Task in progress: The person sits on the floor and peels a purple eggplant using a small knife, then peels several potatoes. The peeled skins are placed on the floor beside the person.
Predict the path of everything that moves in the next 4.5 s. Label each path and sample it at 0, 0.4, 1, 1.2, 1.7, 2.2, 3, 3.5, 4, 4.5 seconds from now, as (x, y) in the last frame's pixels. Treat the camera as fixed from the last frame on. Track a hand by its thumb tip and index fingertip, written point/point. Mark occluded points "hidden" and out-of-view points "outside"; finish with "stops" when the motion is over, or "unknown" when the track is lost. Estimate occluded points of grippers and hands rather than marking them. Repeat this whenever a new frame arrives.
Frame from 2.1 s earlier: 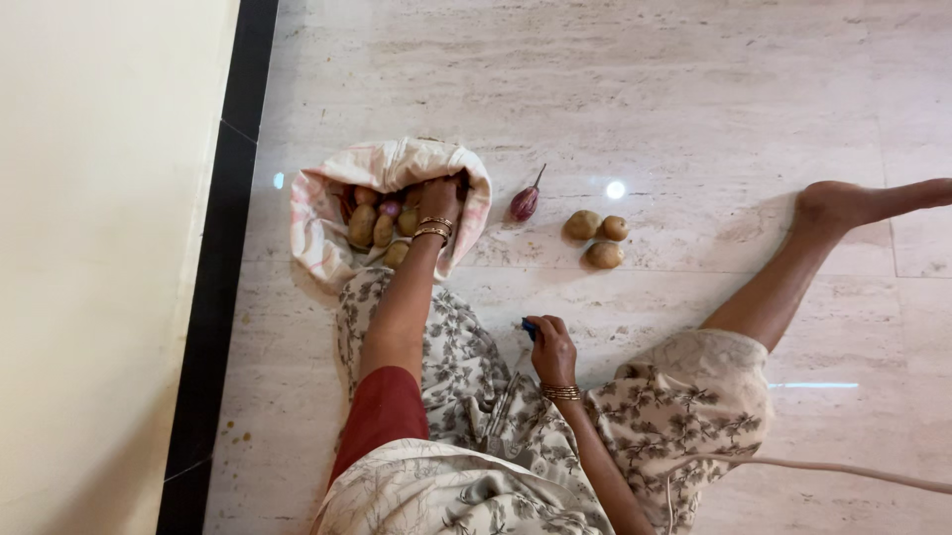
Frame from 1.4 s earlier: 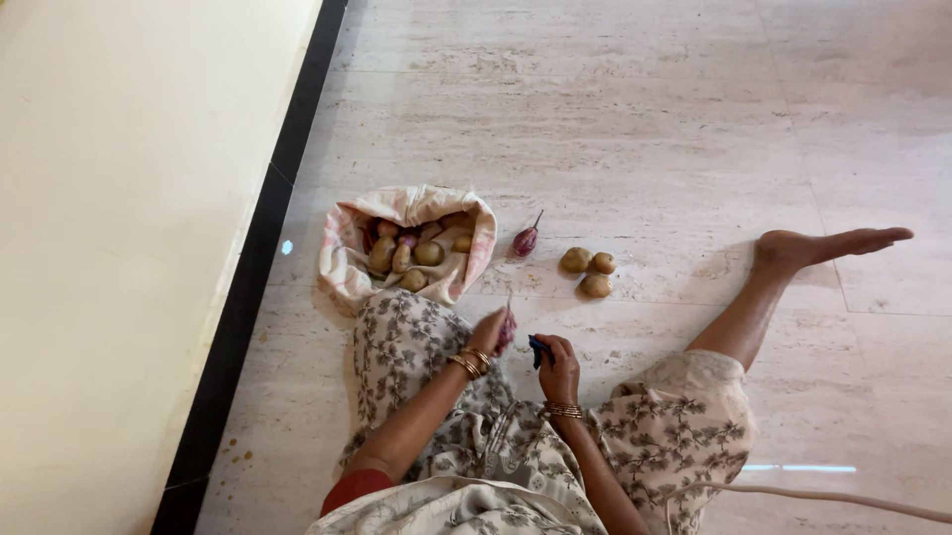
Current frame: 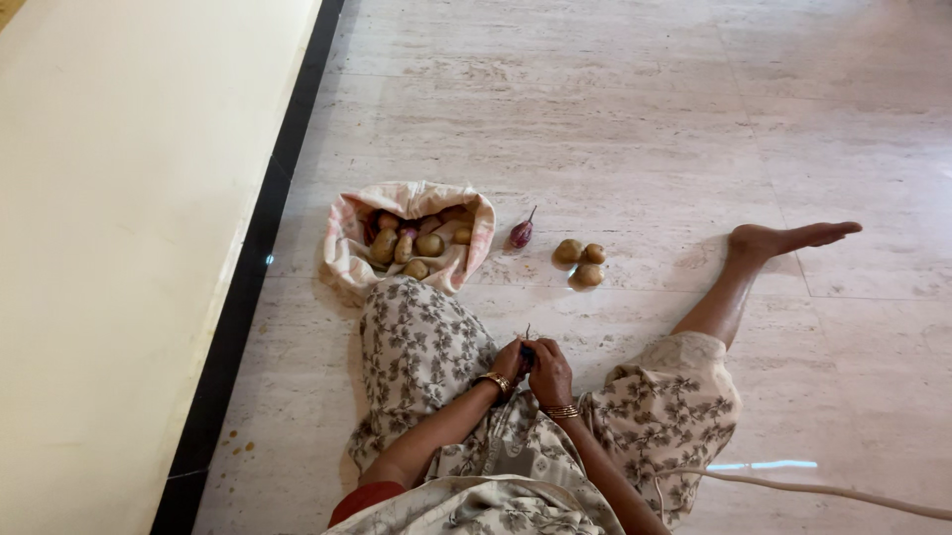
left hand: (519, 334)/(526, 355) (513, 324)/(519, 335) (524, 329)/(526, 348) stops

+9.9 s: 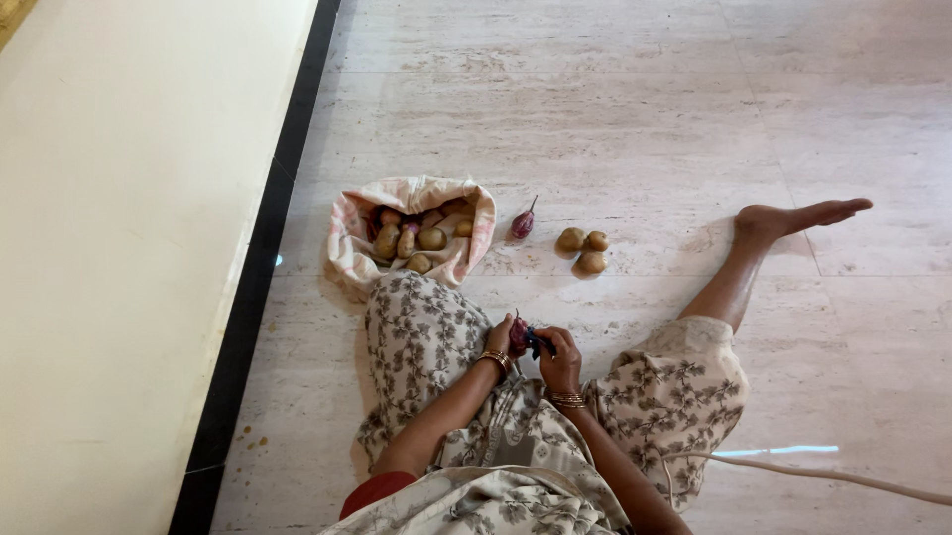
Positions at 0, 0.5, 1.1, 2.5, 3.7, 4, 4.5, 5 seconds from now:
left hand: (510, 305)/(527, 318) (524, 313)/(533, 333) (520, 310)/(531, 330) (519, 319)/(522, 332) (518, 311)/(524, 325) (525, 319)/(531, 339) (524, 309)/(531, 330) (520, 308)/(528, 331)

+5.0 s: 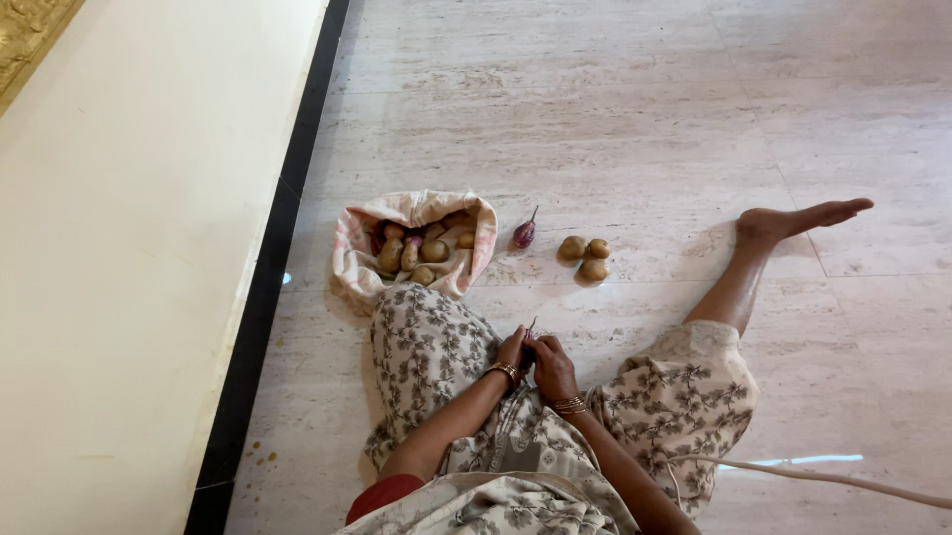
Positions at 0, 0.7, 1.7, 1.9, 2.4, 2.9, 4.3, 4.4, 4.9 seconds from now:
small dark blue peeling knife: (528, 354) (524, 359) (551, 342) (544, 347) stops
left hand: (521, 319)/(530, 341) (515, 314)/(526, 333) (517, 315)/(538, 317) (516, 316)/(538, 319) (530, 317)/(542, 332) (533, 319)/(541, 337) (532, 320)/(540, 338) (527, 315)/(540, 331) (530, 315)/(536, 340)
right hand: (538, 351)/(530, 341) (535, 362)/(527, 350) (559, 340)/(554, 331) (554, 343)/(550, 332) (553, 349)/(543, 336) stops

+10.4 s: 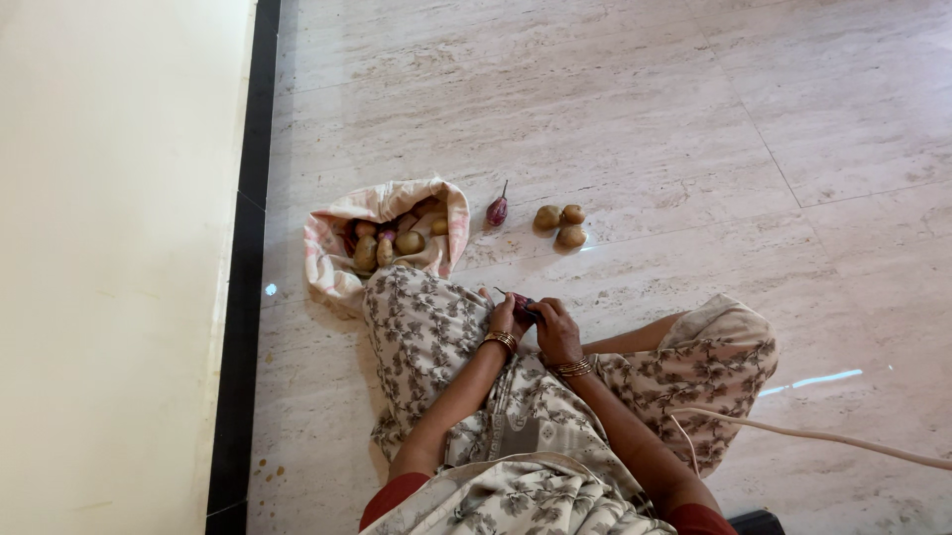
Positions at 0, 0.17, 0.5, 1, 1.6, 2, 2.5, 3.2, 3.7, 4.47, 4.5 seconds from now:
left hand: (508, 283)/(522, 290) (504, 282)/(518, 287) (509, 289)/(521, 293) (519, 289)/(529, 307) (511, 286)/(526, 308) (513, 283)/(526, 307) (505, 281)/(523, 306) (512, 285)/(529, 311) (514, 284)/(529, 309) (515, 280)/(526, 304) (514, 279)/(525, 302)

